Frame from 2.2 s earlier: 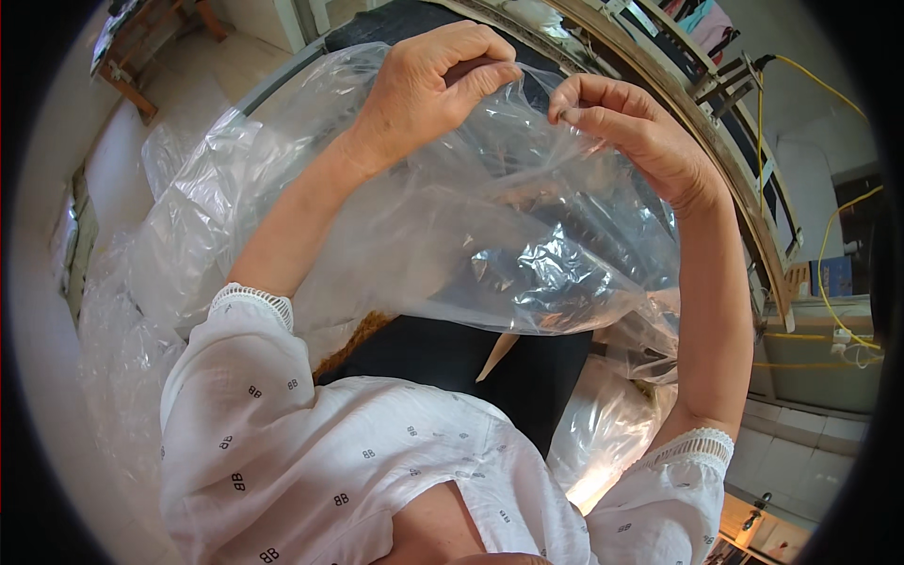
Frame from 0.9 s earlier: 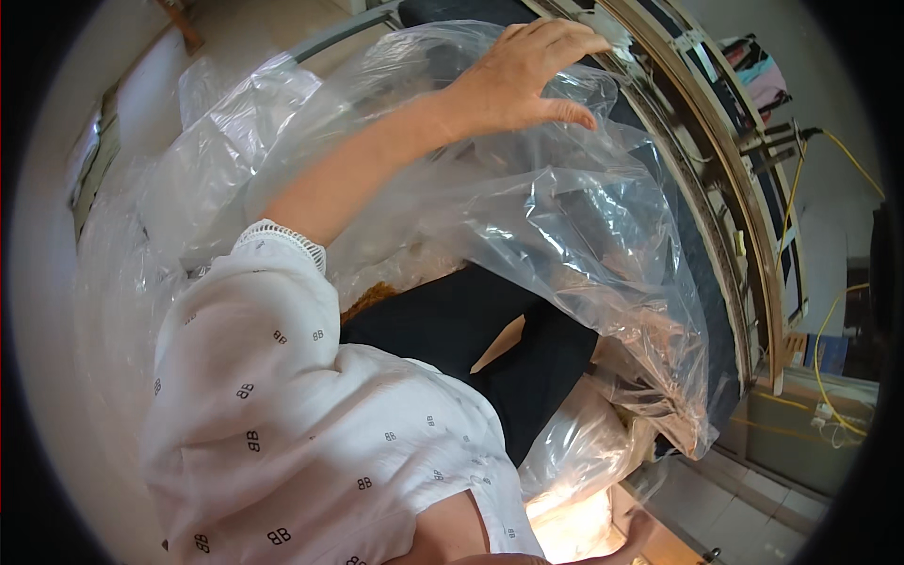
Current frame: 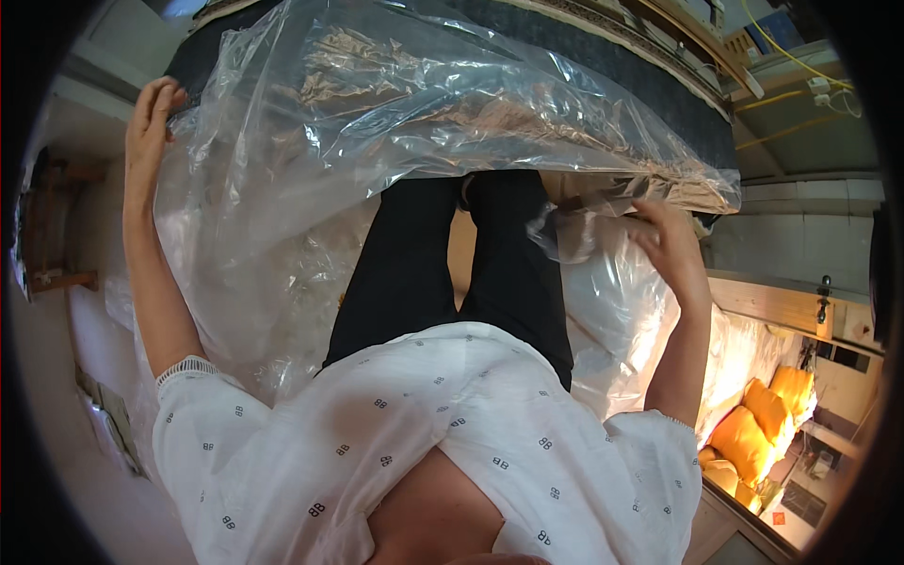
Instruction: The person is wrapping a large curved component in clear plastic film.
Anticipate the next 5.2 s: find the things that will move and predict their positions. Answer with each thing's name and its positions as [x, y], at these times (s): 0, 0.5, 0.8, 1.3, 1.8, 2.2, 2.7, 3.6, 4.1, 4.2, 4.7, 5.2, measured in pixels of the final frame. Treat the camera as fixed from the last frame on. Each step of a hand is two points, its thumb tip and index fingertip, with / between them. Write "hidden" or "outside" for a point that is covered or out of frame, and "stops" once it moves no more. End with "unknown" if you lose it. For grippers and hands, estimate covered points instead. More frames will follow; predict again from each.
large clear plastic film: [410, 120] [401, 125] [391, 130] [377, 175] [446, 187] [528, 258] [496, 144] [502, 105] [501, 104] [494, 104] [478, 138] [512, 161]
thin plastic offcut strip: [565, 230] [495, 188] [505, 180] hidden hidden hidden hidden hidden hidden hidden hidden hidden
left hand: [172, 93]/[181, 86] [194, 92]/[201, 86] [214, 109]/[217, 99] [266, 86]/[260, 66] [398, 56]/[400, 56] [568, 265]/[565, 269] [324, 6]/[331, 13] outside outside outside outside [573, 58]/[560, 55]
right hand: [639, 222]/[644, 212] [570, 114]/[588, 104] [562, 114]/[569, 99] [686, 101]/[679, 93] [748, 224]/[745, 215] [775, 322]/[780, 312] [665, 75]/[663, 75] [655, 49]/[673, 59] [675, 49]/[677, 64] [660, 51]/[664, 66] [648, 87]/[648, 95] [691, 184]/[690, 188]

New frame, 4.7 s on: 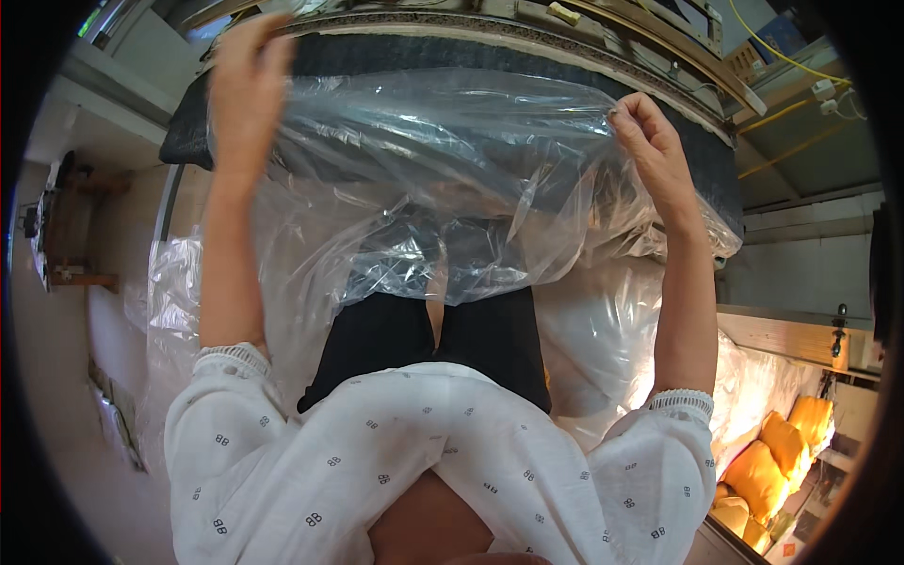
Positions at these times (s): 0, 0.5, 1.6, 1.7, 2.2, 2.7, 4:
large clear plastic film: [445, 184] [486, 207] [474, 168] [475, 165] [453, 176] [458, 190] [509, 229]
left hand: [298, 46]/[288, 25] [524, 94]/[512, 93] [313, 62]/[305, 67] [310, 65]/[303, 70] [272, 80]/[265, 81] [272, 70]/[266, 76] [250, 76]/[243, 77]
right hand: [615, 116]/[617, 124] [678, 218]/[677, 223] [854, 233]/[857, 215] [843, 197]/[849, 183] [713, 152]/[717, 138] [515, 238]/[523, 225] [699, 297]/[699, 285]

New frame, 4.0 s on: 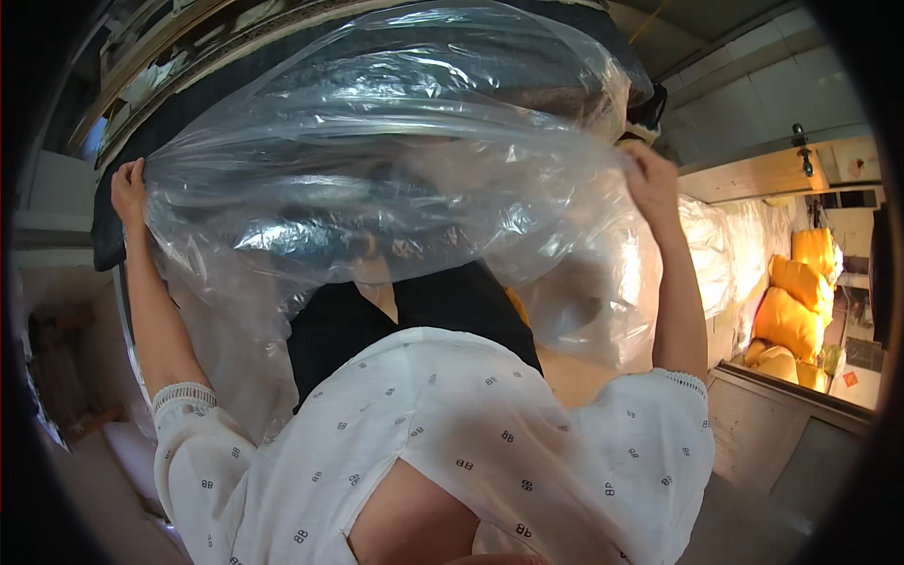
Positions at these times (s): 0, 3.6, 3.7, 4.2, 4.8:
large clear plastic film: [403, 177] [370, 135] [371, 137] [360, 149] [332, 180]
left hand: [140, 158]/[136, 162] [102, 213]/[100, 215] [98, 221]/[97, 223] [103, 212]/[102, 214] [57, 310]/[52, 300]
right hand: [631, 161]/[626, 150] [617, 117]/[617, 79] [617, 115]/[616, 79] [492, 57]/[480, 22] [479, 64]/[485, 57]

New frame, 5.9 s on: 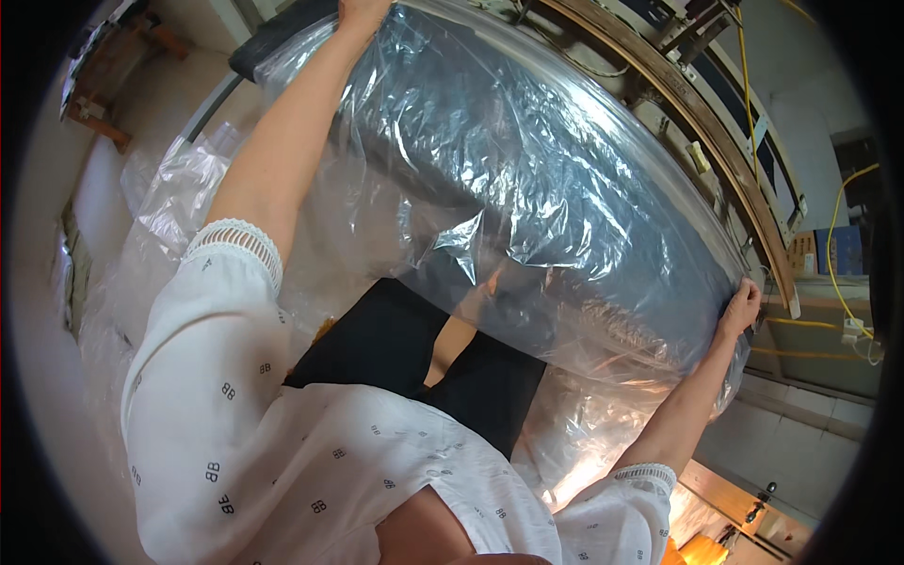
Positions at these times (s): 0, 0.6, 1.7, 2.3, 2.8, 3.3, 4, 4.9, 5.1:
large clear plastic film: [494, 205] [508, 201] [547, 276] [572, 292] [545, 264] [535, 279] [563, 287] [542, 216] [550, 217]
left hand: outside outside [631, 209]/[626, 185] [421, 82]/[415, 74] [431, 80]/[424, 72] [424, 79]/[419, 72] [338, 20]/[356, 12] [511, 30]/[483, 26] [509, 26]/[485, 32]
right hand: [746, 279]/[745, 281] [750, 277]/[752, 291] [687, 335]/[708, 317] [674, 336]/[685, 318] [678, 269]/[684, 278] [675, 313]/[675, 322] [775, 284]/[771, 280] [730, 244]/[737, 260] [740, 253]/[739, 267]

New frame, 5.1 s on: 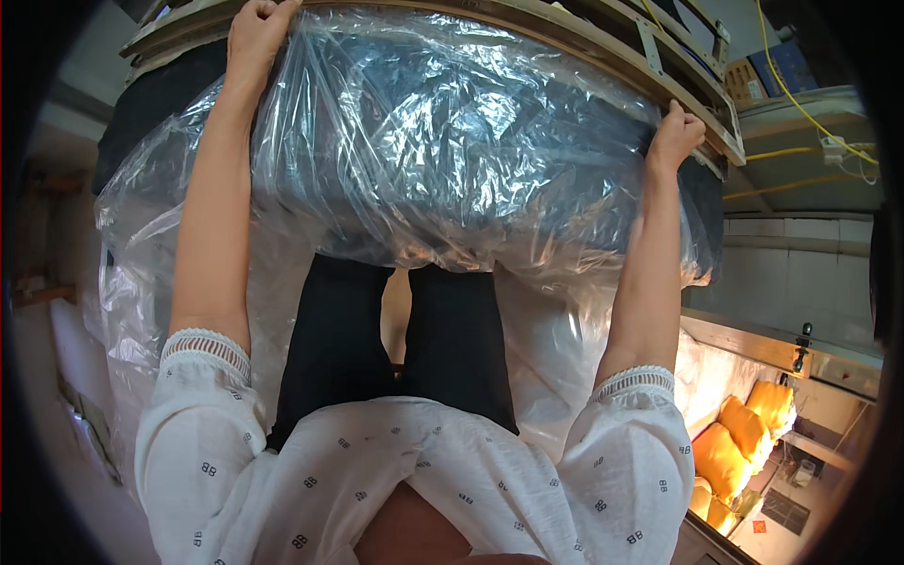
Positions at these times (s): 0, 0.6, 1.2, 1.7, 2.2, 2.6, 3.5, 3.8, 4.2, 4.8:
large clear plastic film: [431, 155] [420, 182] [449, 279] [524, 327] [503, 330] [494, 342] [527, 342] [540, 347] [541, 355] [535, 319]
left hand: [295, 1]/[280, 19] [146, 87]/[162, 79] [156, 261]/[157, 247] [618, 264]/[633, 255] [635, 234]/[626, 227] [579, 278]/[561, 275] [595, 284]/[591, 265] [616, 321]/[623, 308] [614, 307]/[619, 297] [111, 108]/[110, 108]
right hand: [670, 101]/[677, 117] [658, 154]/[642, 153] [593, 232]/[593, 204] [626, 299]/[623, 258] [564, 314]/[553, 292] [568, 364]/[559, 294] [576, 363]/[596, 288] [572, 368]/[595, 298] [621, 311]/[625, 303] [737, 337]/[735, 340]

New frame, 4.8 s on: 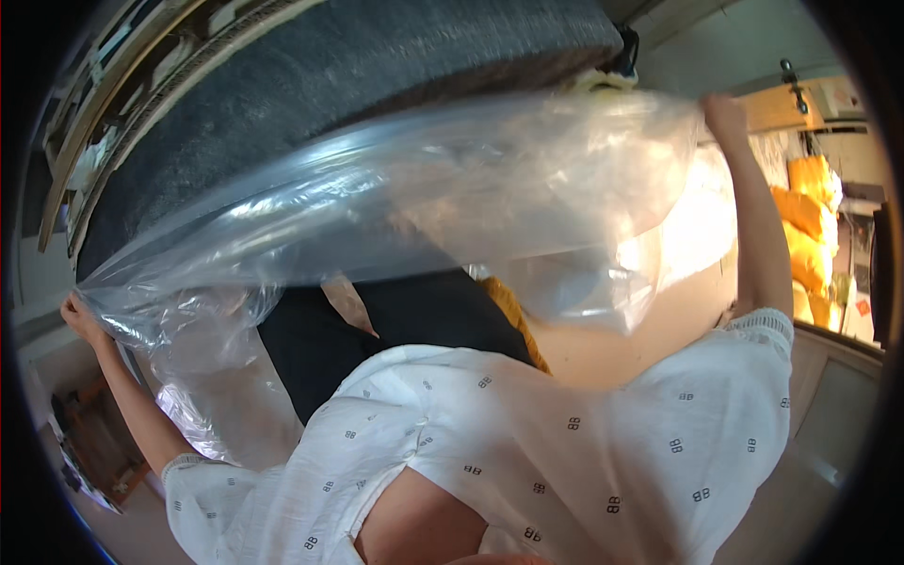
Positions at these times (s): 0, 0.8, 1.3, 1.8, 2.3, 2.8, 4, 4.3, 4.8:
large clear plastic film: [424, 205] [374, 178] [268, 228] [222, 248] [199, 260] [210, 256] [345, 252] [329, 244] [325, 206]
left hand: [74, 296]/[74, 297] [77, 330]/[75, 333] [59, 350]/[57, 354] [62, 300]/[63, 304] [67, 278]/[70, 280] [68, 263]/[70, 264] [74, 267]/[77, 271] [76, 258]/[76, 259] [80, 305]/[77, 306]
right hand: [710, 108]/[711, 113] outside outside [264, 286]/[240, 255] [233, 349]/[237, 336] [224, 269]/[200, 266] [642, 97]/[645, 72] [811, 76]/[820, 66] [551, 28]/[567, 11]

